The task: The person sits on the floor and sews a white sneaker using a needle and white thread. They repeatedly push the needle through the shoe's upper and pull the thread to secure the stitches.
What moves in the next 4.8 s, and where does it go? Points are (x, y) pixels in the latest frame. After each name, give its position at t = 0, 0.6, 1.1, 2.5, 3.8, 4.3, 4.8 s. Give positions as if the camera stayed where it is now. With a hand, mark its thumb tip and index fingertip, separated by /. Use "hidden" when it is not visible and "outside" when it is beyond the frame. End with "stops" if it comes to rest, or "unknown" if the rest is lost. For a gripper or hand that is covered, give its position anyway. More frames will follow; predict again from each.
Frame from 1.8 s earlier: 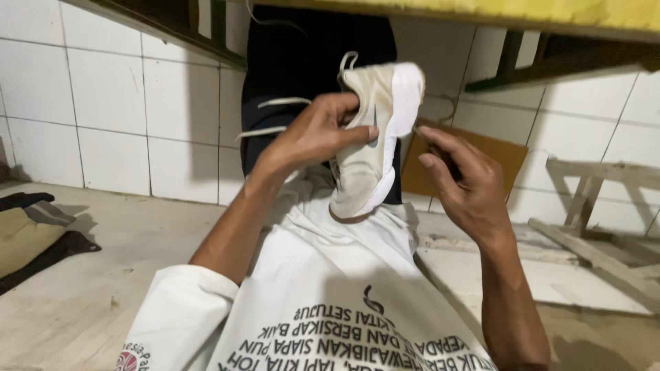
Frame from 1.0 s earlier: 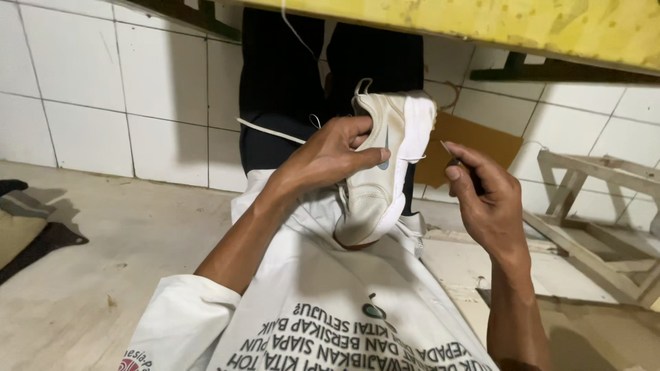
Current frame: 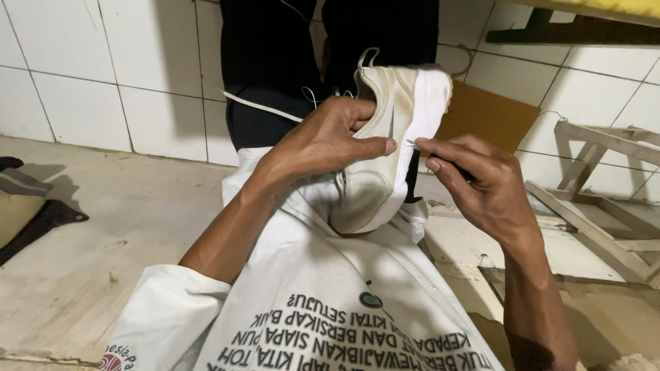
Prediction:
sewing awl needle: (429, 154) (431, 154) (429, 153) (415, 151) (443, 147) stops
white thread: (309, 96) (309, 96) (309, 96) (309, 96) hidden (335, 103) (361, 127)
left hand: (386, 145)/(391, 138) (396, 147)/(387, 150) (394, 148)/(380, 152) (398, 155)/(366, 147) (382, 97)/(388, 93) (319, 91)/(318, 100) (380, 111)/(388, 103)
right hand: (429, 157)/(417, 139) (431, 164)/(421, 142) (430, 164)/(422, 142) (424, 152)/(426, 154) (424, 145)/(427, 136) (425, 143)/(426, 133) (423, 148)/(426, 136)

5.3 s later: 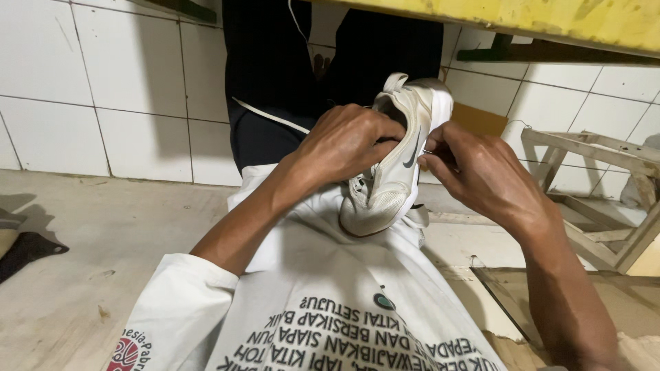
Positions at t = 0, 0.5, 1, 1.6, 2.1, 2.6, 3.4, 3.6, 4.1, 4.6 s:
sewing awl needle: (430, 150) (429, 153) (440, 156) (440, 153) (424, 154) (463, 148) (476, 152) (469, 174) (450, 172) (452, 169)
white thread: (362, 121) (359, 107) (363, 106) (397, 124) (411, 148) (440, 145) (444, 146) (437, 156) stops
left hand: (397, 141)/(389, 152) (391, 147)/(384, 153) (404, 151)/(407, 156) (385, 123)/(380, 130) (407, 128)/(374, 141) (421, 133)/(382, 144) (422, 132)/(384, 139) stops
right hand: (424, 161)/(436, 154) (425, 164)/(436, 156) (431, 160)/(441, 149) (425, 155)/(433, 152) (420, 150)/(415, 162) (466, 153)/(451, 166) (473, 156)/(481, 157) (456, 176)/(461, 176) (438, 176)/(443, 172) (443, 168)/(446, 167)

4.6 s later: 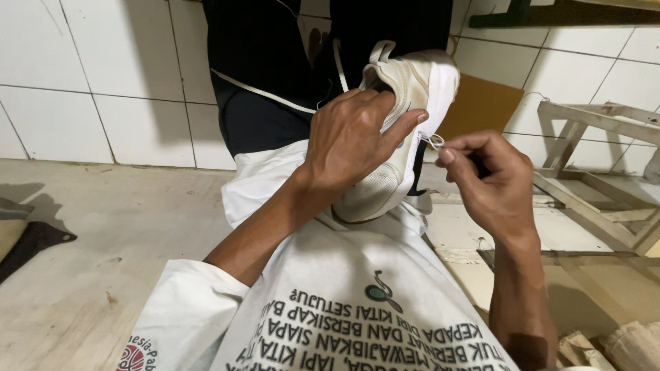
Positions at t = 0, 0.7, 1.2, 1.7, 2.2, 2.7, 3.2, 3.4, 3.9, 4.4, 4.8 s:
white sneaker: (398, 136) (391, 134) (386, 130) (354, 124) (384, 139) (396, 150) (394, 145) (394, 145) (391, 123) (408, 136) (397, 136)
sewing awl needle: (456, 153) (479, 138) (466, 142) (452, 146) (437, 150) (511, 130) (459, 112) (465, 115) (458, 106) (488, 107) (476, 108)
white thread: (434, 141) (452, 133) (493, 135) (505, 127) (419, 140) (446, 134) (418, 111) (420, 110) (411, 93) (445, 91) (428, 93)
left hand: (422, 114)/(379, 121) (409, 105)/(357, 123) (397, 110)/(347, 137) (363, 89)/(304, 117) (394, 109)/(341, 134) (411, 113)/(362, 130) (389, 110)/(360, 121) (356, 119)/(325, 110) (356, 94)/(328, 97) (280, 62)/(263, 55) (380, 110)/(375, 84)
right hand: (446, 152)/(449, 150) (479, 139)/(489, 141) (652, 180)/(641, 169) outside (448, 136)/(435, 127) (471, 124)/(481, 119) (421, 86)/(436, 95) (428, 87)/(442, 97) (421, 76)/(434, 91) (454, 85)/(467, 89) (440, 82)/(452, 87)

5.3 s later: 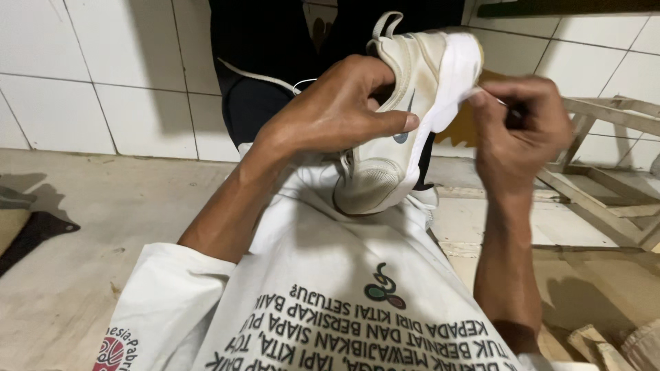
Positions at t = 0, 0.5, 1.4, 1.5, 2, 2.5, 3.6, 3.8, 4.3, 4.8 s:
white sneaker: (407, 122) (400, 131) (400, 130) (400, 129) (400, 129) (401, 129) (391, 127) (391, 126) (380, 139) (377, 136)
sewing awl needle: (513, 115) (515, 162) (442, 144) (441, 143) (441, 142) (449, 149) (424, 136) (425, 132) (428, 123) (430, 114)
white thread: (476, 93) (528, 140) (308, 89) (308, 89) (308, 89) (308, 89) (308, 89) (308, 89) (308, 89) (324, 81)
left hand: (416, 122)/(421, 111) (407, 134)/(364, 111) (409, 131)/(367, 121) (410, 132)/(373, 126) (410, 132)/(363, 115) (407, 148)/(360, 122) (394, 138)/(351, 125) (394, 138)/(351, 125) (385, 136)/(367, 121) (316, 89)/(310, 98)
right hand: (480, 91)/(493, 92) (512, 148)/(516, 135) (440, 157)/(431, 129) (441, 154)/(431, 128) (442, 154)/(431, 127) (444, 168)/(442, 142) (432, 138)/(420, 133) (423, 127)/(420, 135) (409, 138)/(412, 131) (418, 122)/(419, 121)

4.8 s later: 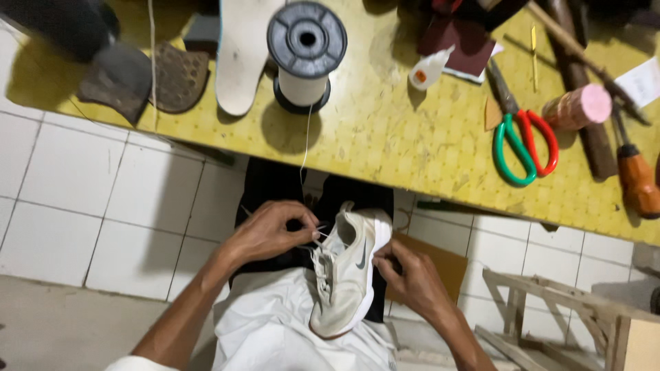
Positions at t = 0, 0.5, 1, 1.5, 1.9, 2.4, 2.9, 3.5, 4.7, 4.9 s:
white sneaker: (351, 270) (352, 278) (366, 255) (362, 263) (361, 259) (360, 262) (363, 264) (354, 269) (353, 263) (356, 257)
white thread: (321, 231) (335, 245) hidden hidden hidden hidden hidden hidden (348, 248) (343, 234)
left hand: (317, 233)/(312, 238) (333, 233)/(333, 242) (354, 260)/(346, 265) (355, 254)/(352, 262) (354, 251)/(342, 259) (343, 256)/(337, 262) (352, 262)/(338, 260) (355, 260)/(362, 262) (338, 249)/(335, 252) (337, 216)/(341, 231)

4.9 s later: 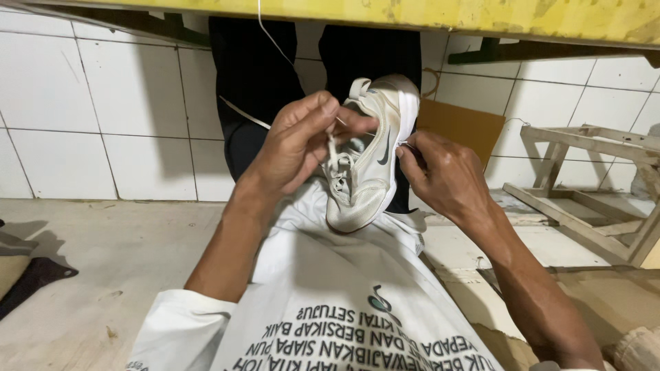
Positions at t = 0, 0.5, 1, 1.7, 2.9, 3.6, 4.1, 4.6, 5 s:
sewing awl needle: (410, 147) (405, 148) (401, 146) (426, 143) (419, 171) (416, 162) (415, 156) (452, 145) (423, 125)
white thread: (349, 126) (392, 142) (391, 140) (409, 139) (408, 155) (460, 170) (394, 143) (409, 145) (385, 130)
left hand: (335, 103)/(345, 124) (376, 140)/(349, 149) (378, 140)/(351, 150) (383, 143)/(350, 148) (380, 141)/(349, 147) (374, 134)/(333, 142) (367, 136)/(338, 145) (381, 133)/(336, 143) (375, 137)/(336, 146)
right hand: (402, 150)/(406, 155) (412, 144)/(398, 150) (406, 138)/(393, 149) (427, 142)/(418, 147) (427, 169)/(429, 166) (554, 229)/(555, 223) (423, 133)/(414, 131) (424, 141)/(434, 139) (388, 112)/(398, 116)

